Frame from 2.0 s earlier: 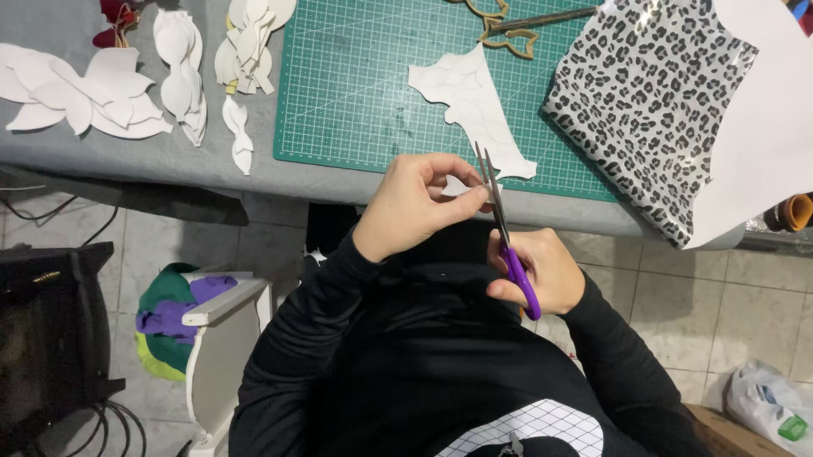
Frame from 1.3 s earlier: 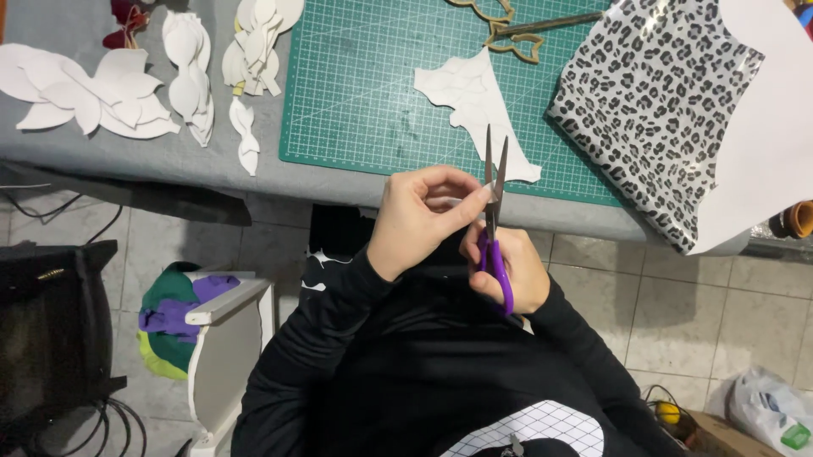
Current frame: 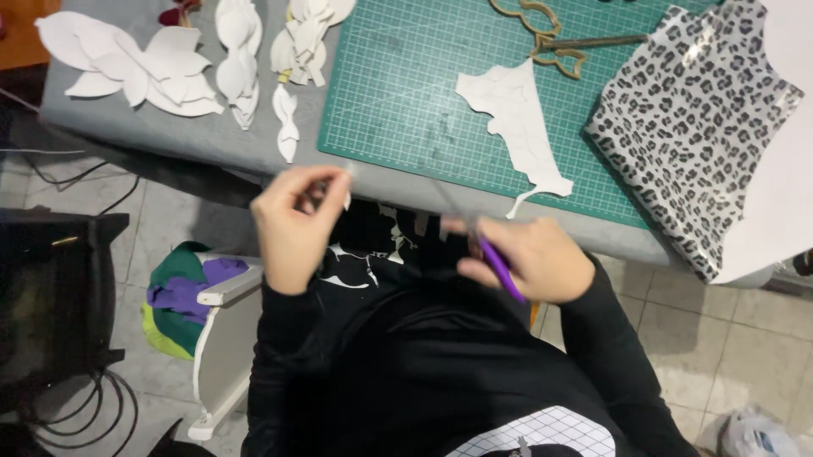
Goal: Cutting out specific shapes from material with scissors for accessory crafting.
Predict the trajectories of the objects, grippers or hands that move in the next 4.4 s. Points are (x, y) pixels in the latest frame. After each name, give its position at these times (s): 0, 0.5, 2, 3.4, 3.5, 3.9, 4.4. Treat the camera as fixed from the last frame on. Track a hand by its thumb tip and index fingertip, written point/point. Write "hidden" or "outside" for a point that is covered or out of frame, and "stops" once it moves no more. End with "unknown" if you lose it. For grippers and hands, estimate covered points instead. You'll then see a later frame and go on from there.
purple-handled scissors: (480, 241) (543, 251) (591, 190) (567, 231) (555, 254) (524, 263) (521, 255)
small white bow cutout: (346, 190) (286, 106) (302, 127) stops
irregular white sheet with traced outlines: (516, 118) (516, 118) (526, 153) (515, 154) (517, 153) (524, 152) (524, 157)
left hand: (343, 179)/(336, 173) (289, 108)/(256, 96) (553, 114)/(528, 125) (508, 196)/(507, 167) (507, 198)/(502, 176) (512, 201)/(505, 179) (514, 206)/(510, 169)
right hand: (463, 271)/(479, 249) (507, 279)/(508, 253) (534, 210)/(559, 211) (538, 256)/(538, 250) (540, 295)/(532, 279) (511, 309)/(515, 288) (505, 298)/(512, 280)

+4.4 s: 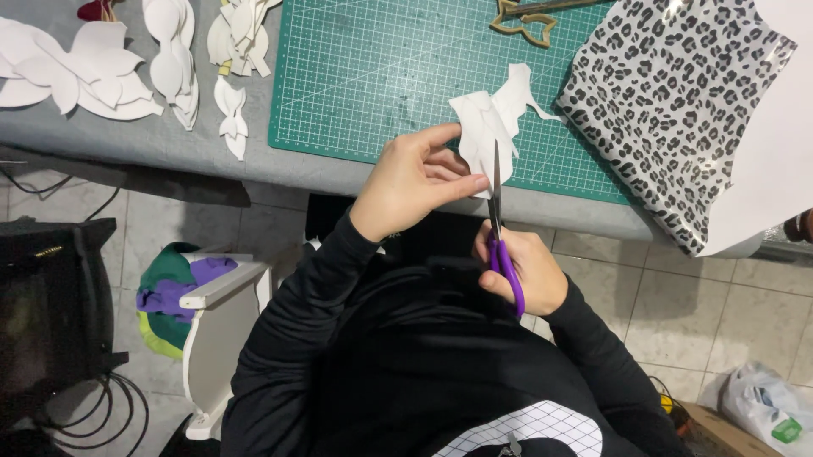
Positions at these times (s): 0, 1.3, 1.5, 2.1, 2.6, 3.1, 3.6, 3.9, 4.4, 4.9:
purple-handled scissors: (497, 234) (499, 237) (500, 235) (503, 242) (507, 233) (511, 241) (513, 233) (518, 237) stops
irregular white sheet with traced outlines: (490, 127) (490, 142) (490, 144) (494, 147) (500, 149) (502, 151) (511, 154) (517, 158) (522, 162) (526, 166)
left hand: (483, 182)/(479, 141) (486, 193)/(478, 152) (487, 194)/(478, 166) (487, 198)/(486, 153) (492, 193)/(490, 114) (490, 194)/(494, 122) (497, 193)/(509, 112) (498, 195)/(517, 117) (501, 197)/(511, 140) (500, 195)/(529, 123)
right hand: (478, 282)/(492, 259) (486, 281)/(477, 266) (487, 281)/(476, 263) (491, 288)/(492, 276) (498, 286)/(488, 266) (503, 291)/(504, 279) (510, 286)/(501, 270) (515, 291)/(514, 275) (519, 296)/(526, 280) (526, 292)/(526, 267)

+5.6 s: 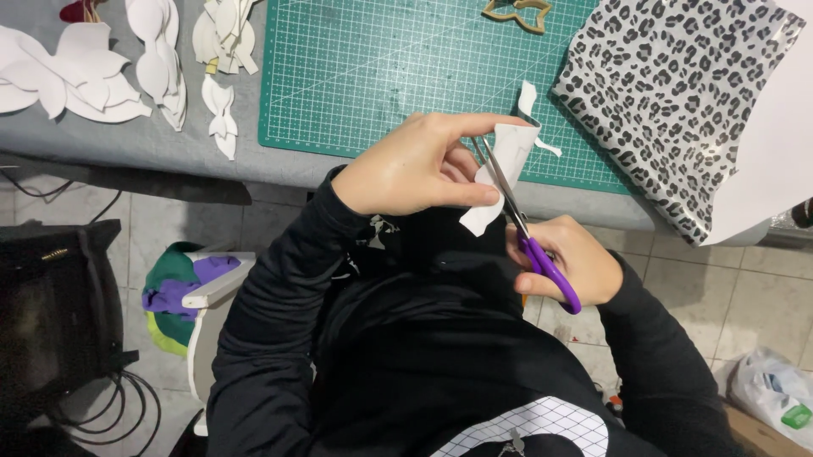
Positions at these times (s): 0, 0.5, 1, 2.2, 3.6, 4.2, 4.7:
purple-handled scissors: (523, 231) (512, 234) (503, 240) (503, 251) (513, 213) (509, 228) (510, 226)
irregular white sheet with traced outlines: (513, 152) (510, 143) (510, 170) (518, 175) (520, 177) (518, 181) (519, 183)
left hand: (493, 198)/(526, 123) (487, 175)/(480, 169) (485, 194)/(482, 192) (489, 181)/(485, 183) (491, 183)/(497, 187) (489, 176)/(489, 188) (494, 180)/(489, 192)
right hand: (513, 290)/(536, 264) (496, 287)/(515, 269) (494, 287)/(483, 268) (492, 282)/(480, 266) (506, 274)/(487, 258) (496, 278)/(492, 272) (502, 279)/(501, 269)

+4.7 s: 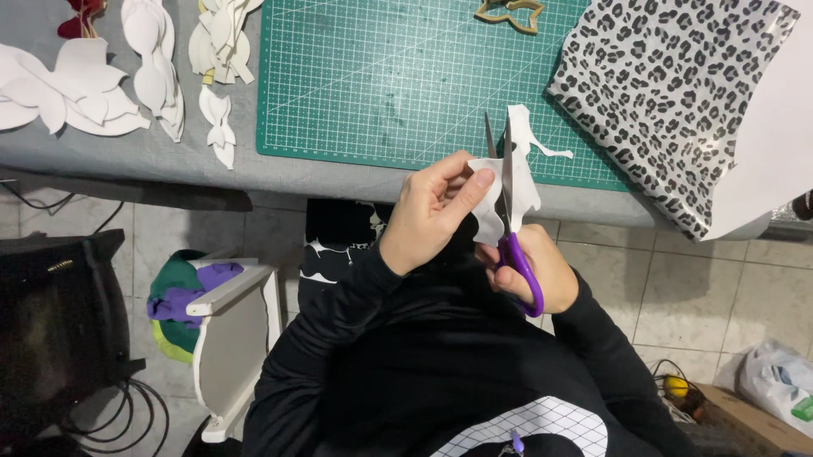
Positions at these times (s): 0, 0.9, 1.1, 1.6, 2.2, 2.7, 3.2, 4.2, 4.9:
purple-handled scissors: (507, 223) (504, 255) (515, 249) (553, 260) (492, 209) (501, 202) (510, 209) (522, 214) (505, 201)
irregular white sheet with traced outlines: (514, 180) (483, 149) (474, 145) (453, 127) (504, 146) (512, 160) (518, 163) (529, 168) (529, 163)
left hand: (489, 177)/(485, 190) (460, 146)/(452, 159) (465, 144)/(458, 147) (441, 119)/(434, 129) (476, 149)/(472, 156) (485, 152)/(484, 162) (489, 157)/(483, 165) (497, 167)/(486, 176) (494, 162)/(493, 171)
right hand: (500, 277)/(500, 266) (516, 317)/(506, 299) (524, 310)/(515, 293) (558, 334)/(560, 305) (491, 268)/(474, 249) (498, 269)/(481, 246) (506, 271)/(499, 256) (514, 278)/(517, 258) (483, 252)/(490, 240)

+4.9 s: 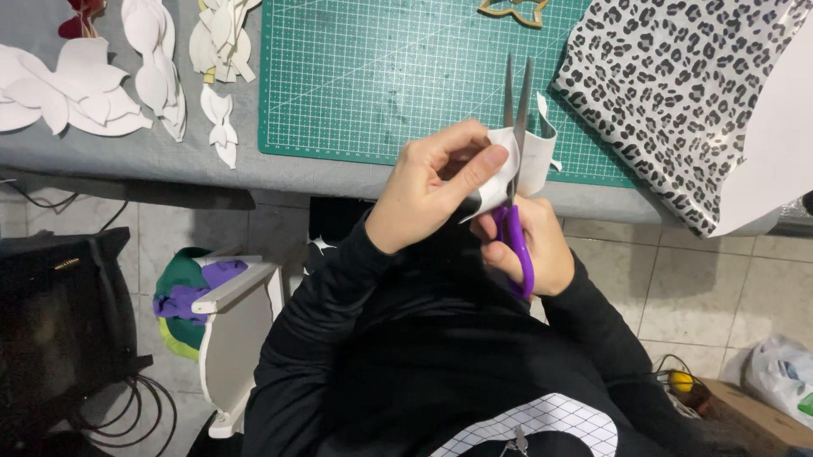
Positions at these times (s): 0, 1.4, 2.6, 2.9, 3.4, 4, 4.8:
purple-handled scissors: (511, 197) (540, 137) (503, 237) (492, 222) (492, 216) (495, 215) (500, 211)
irregular white sheet with traced outlines: (536, 157) (493, 97) stops
wavy white bow-shaped piece: (498, 171) (472, 119) (478, 118) (471, 110) (479, 104) (480, 103) (481, 129)
left hand: (500, 156)/(498, 166) (468, 132)/(472, 102) (474, 143)/(473, 135) (474, 153)/(474, 150) (479, 161)/(476, 155) (482, 163)/(478, 159) (488, 164)/(487, 154)
right hand: (488, 250)/(495, 236) (490, 175)/(500, 172) (490, 292)/(497, 266) (476, 277)/(484, 250) (470, 270)/(482, 241) (469, 265)/(489, 243) (483, 264)/(481, 245)

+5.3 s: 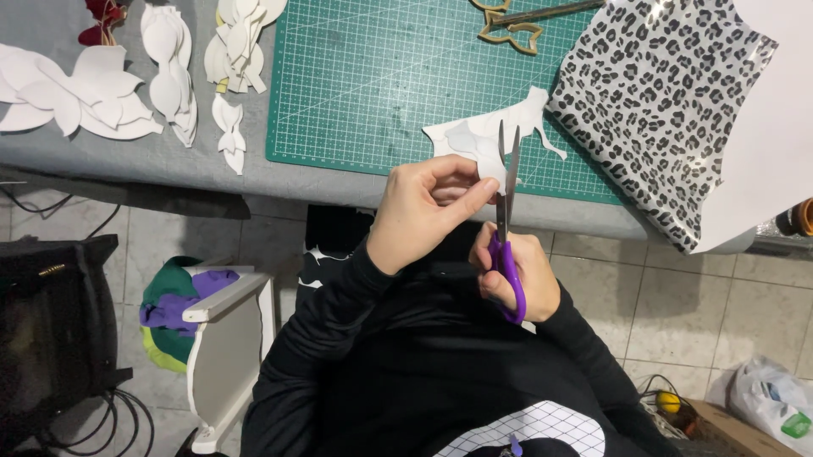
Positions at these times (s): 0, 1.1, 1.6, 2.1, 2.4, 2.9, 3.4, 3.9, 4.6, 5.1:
purple-handled scissors: (502, 234) (505, 231) (507, 237) (511, 237) (513, 239) (512, 232) (519, 237) (522, 236) (510, 233) (500, 230)
wavy white bow-shaped piece: (483, 155) (492, 146) (493, 147) (499, 152) (501, 154) (506, 162) (509, 169) (506, 178) stops
left hand: (488, 186)/(489, 178) (492, 184)/(473, 116) (493, 188)/(478, 108) (495, 195)/(492, 106) (493, 197)/(497, 110) (495, 198)/(511, 111) (500, 200)/(521, 114) (499, 201)/(514, 124) (494, 182)/(492, 174) (497, 181)/(492, 175)
right hand: (486, 281)/(490, 269) (493, 282)/(491, 266) (492, 284)/(499, 274) (500, 290)/(502, 272) (501, 292)/(507, 276) (504, 289)/(505, 268) (509, 293)/(523, 273) (505, 290)/(526, 272) (483, 280)/(507, 261) (473, 277)/(491, 260)

